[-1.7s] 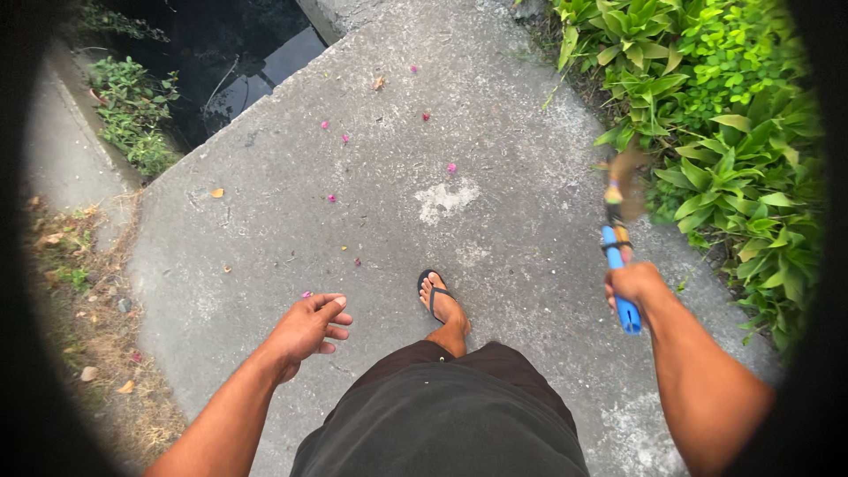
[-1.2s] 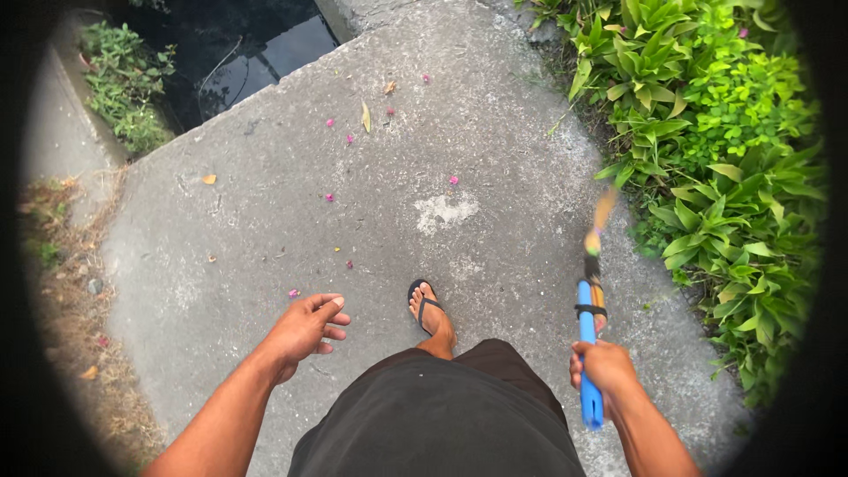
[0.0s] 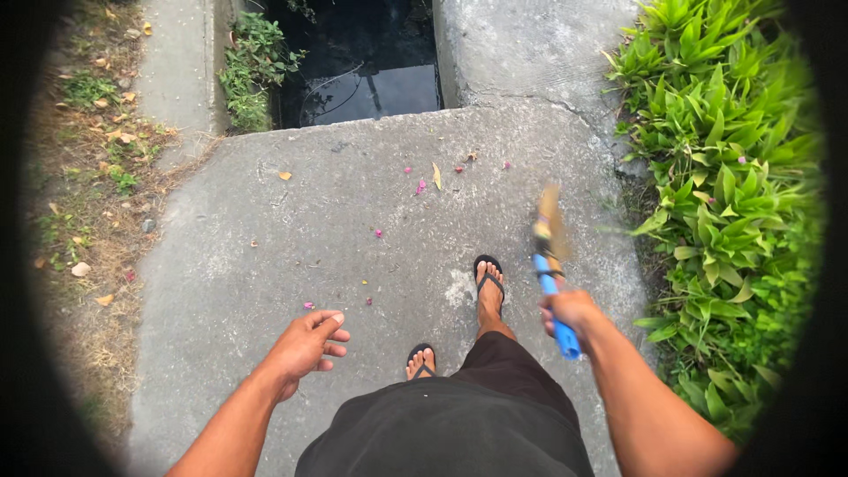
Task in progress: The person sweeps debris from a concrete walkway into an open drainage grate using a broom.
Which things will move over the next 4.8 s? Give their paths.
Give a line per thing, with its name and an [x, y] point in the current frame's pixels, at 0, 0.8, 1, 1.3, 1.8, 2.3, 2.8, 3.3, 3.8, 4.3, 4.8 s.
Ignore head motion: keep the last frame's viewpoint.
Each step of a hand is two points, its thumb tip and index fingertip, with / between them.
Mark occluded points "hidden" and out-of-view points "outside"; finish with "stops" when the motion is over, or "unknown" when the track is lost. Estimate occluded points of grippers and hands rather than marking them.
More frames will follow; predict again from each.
broom with blue handle: [545, 254] [495, 152] [514, 117] [569, 103] [535, 69] [446, 89] [518, 275] [645, 348] [519, 56] [559, 84] [519, 29]
left hand: [338, 318]/[341, 319] [380, 276]/[381, 282] [387, 269]/[387, 275] [396, 294]/[397, 301] [412, 264]/[412, 270] [446, 333]/[445, 337] [584, 357]/[573, 355] [689, 387]/[671, 387] [683, 282]/[659, 291] [666, 243]/[645, 255] [655, 249]/[639, 262]
right hand: [547, 302]/[544, 306] [527, 173]/[529, 182] [563, 172]/[557, 169] [559, 123]/[561, 123] [549, 121]/[549, 124] [502, 124]/[501, 127] [593, 262]/[592, 263] [660, 308]/[655, 316] [545, 36]/[550, 41] [608, 22]/[615, 24] [584, 39]/[582, 45]

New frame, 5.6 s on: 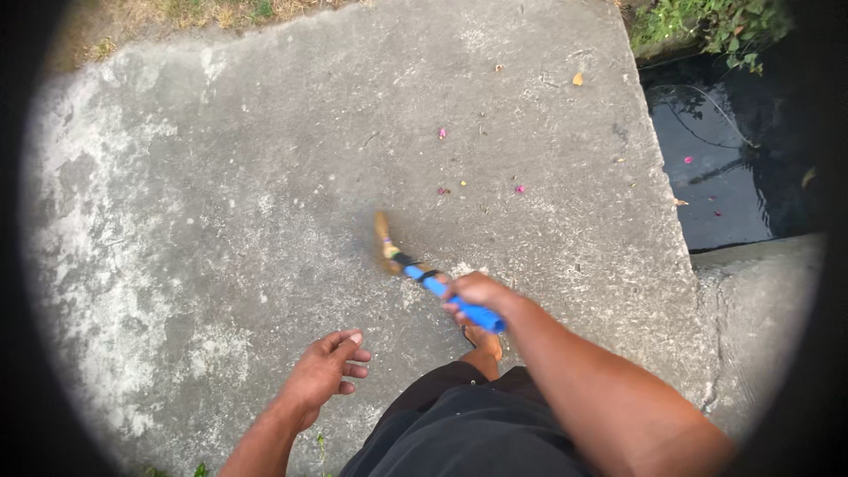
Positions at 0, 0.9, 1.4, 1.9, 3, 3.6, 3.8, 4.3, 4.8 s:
broom with blue handle: [411, 269] [620, 250] [543, 190] [345, 233] [727, 169] [624, 31] outside outside outside
left hand: [356, 338]/[361, 336] [374, 288]/[378, 289] [365, 313]/[372, 311] [316, 339]/[324, 340] [442, 175]/[440, 183] [436, 153]/[434, 170] [412, 116]/[411, 136] [311, 76]/[315, 98] outside/[374, 18]
right hand: [445, 293]/[445, 299] [688, 304]/[681, 311] [550, 287]/[556, 277] [382, 242]/[376, 241] [758, 214]/[751, 221] [634, 126]/[634, 117] [526, 68]/[519, 74] outside [607, 8]/[598, 12]

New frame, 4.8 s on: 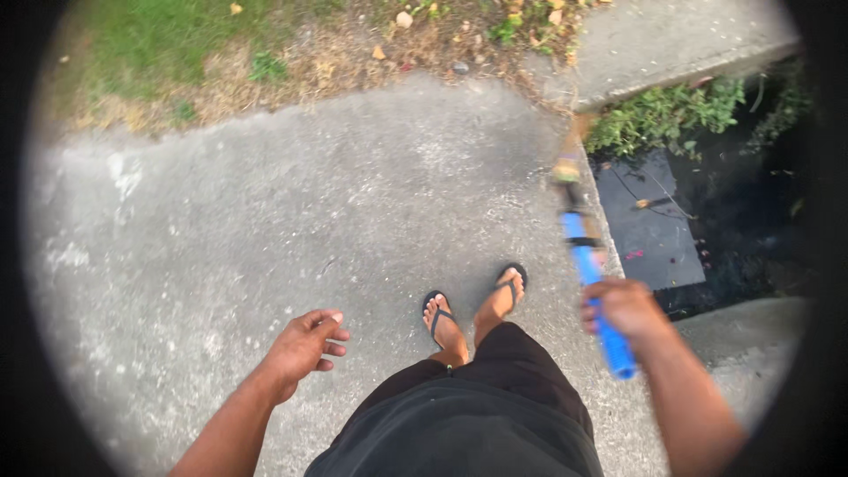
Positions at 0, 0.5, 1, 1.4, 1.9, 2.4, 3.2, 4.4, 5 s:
broom with blue handle: [574, 215] [589, 230] [611, 194] [675, 178] outside outside outside outside outside
left hand: [337, 318]/[339, 317] [398, 241]/[395, 245] [463, 196]/[457, 204] [417, 161]/[416, 169] [268, 92]/[277, 107] [228, 129]/[238, 148] [234, 106]/[244, 125] [250, 104]/[258, 121] [251, 95]/[260, 114]
right hand: [595, 298]/[585, 294] [640, 285]/[638, 294] [650, 268]/[640, 270] [645, 224]/[642, 232] [378, 21]/[376, 27] outside [343, 4]/[343, 2] [368, 36]/[362, 37] [387, 33]/[384, 36]

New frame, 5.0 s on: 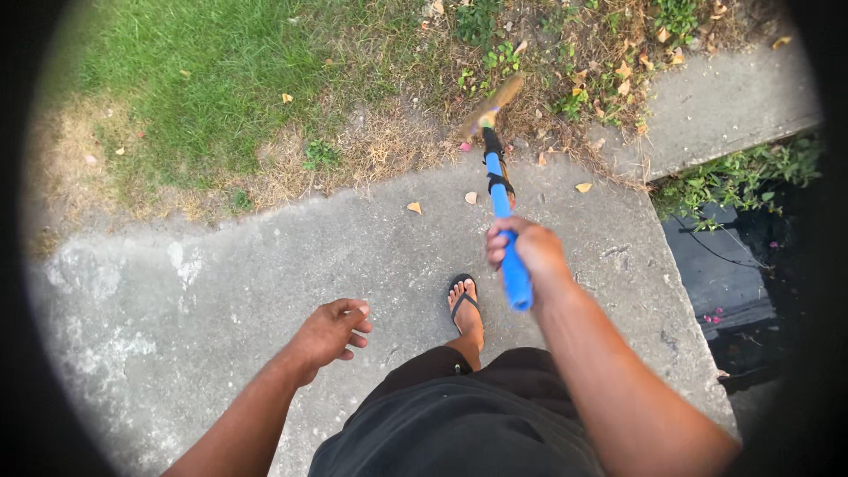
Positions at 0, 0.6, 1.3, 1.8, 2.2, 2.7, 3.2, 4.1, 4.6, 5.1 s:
broom with blue handle: [493, 156] [445, 228] [658, 256] [478, 208] [500, 211] [468, 214] [473, 221] [643, 189] [745, 145] [720, 81]
left hand: [365, 308]/[367, 311] [388, 320]/[388, 318] [400, 323]/[401, 323] [387, 312]/[387, 313] [393, 305]/[393, 306] [401, 294]/[402, 295] [384, 306]/[384, 306] [445, 268]/[443, 270] [505, 237]/[496, 244] [531, 222]/[514, 230]
right hand: [504, 223]/[501, 226] [467, 312]/[465, 308] [647, 340]/[639, 342] [482, 246]/[485, 246] [492, 240]/[488, 238] [449, 254]/[451, 254] [456, 270]/[454, 275] [678, 254]/[674, 258] [715, 228]/[711, 230] [686, 154]/[677, 151]

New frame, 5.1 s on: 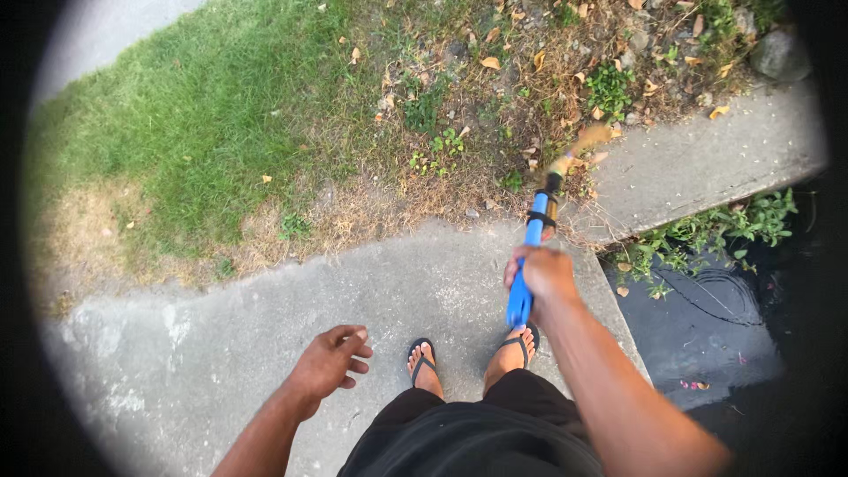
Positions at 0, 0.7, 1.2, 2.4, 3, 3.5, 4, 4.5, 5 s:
broom with blue handle: [545, 196] [532, 182] [523, 180] [624, 169] [634, 144] [618, 139] [612, 169] [627, 229] [593, 248]
left hand: [363, 334]/[365, 334] [378, 337]/[377, 338] [389, 325]/[387, 327] [379, 329]/[377, 327] [382, 330]/[379, 331] [400, 319]/[396, 320] [390, 333]/[388, 332] [401, 324]/[399, 322] [396, 313]/[399, 311]
right hand: [526, 257]/[518, 256] [547, 239]/[543, 249] [538, 261]/[531, 263] [595, 187]/[591, 189] [609, 212]/[608, 214] [614, 207]/[612, 210] [606, 206]/[603, 206] [585, 276]/[583, 278] [547, 310]/[543, 312]

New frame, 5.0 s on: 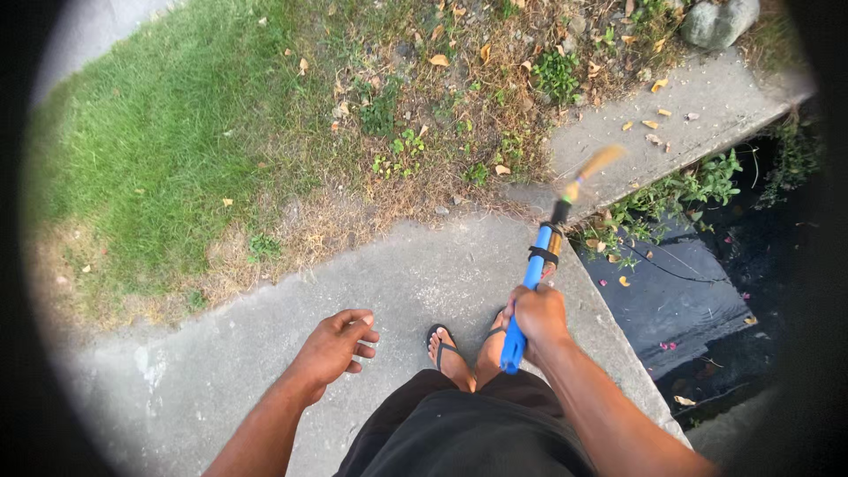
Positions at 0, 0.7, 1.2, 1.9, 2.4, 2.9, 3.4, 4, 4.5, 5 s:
broom with blue handle: [553, 228] [467, 217] [474, 229] [508, 236] [483, 232] [522, 238] [633, 225] [680, 83] [717, 87] [697, 113]
left hand: [369, 322]/[372, 319] [329, 336]/[335, 334] [313, 332]/[320, 331] [304, 333]/[313, 331] [307, 342]/[314, 334] [307, 348]/[314, 341] [329, 328]/[336, 323] [409, 269]/[403, 273] [473, 250]/[463, 255] [470, 257]/[461, 261]
right hand: [518, 295]/[514, 297] [497, 273]/[489, 277] [504, 297]/[495, 297] [488, 294]/[483, 296] [464, 304]/[461, 306] [495, 314]/[491, 316] [579, 273]/[574, 275] [707, 109]/[696, 114] [737, 133]/[734, 137] [708, 184]/[704, 188]

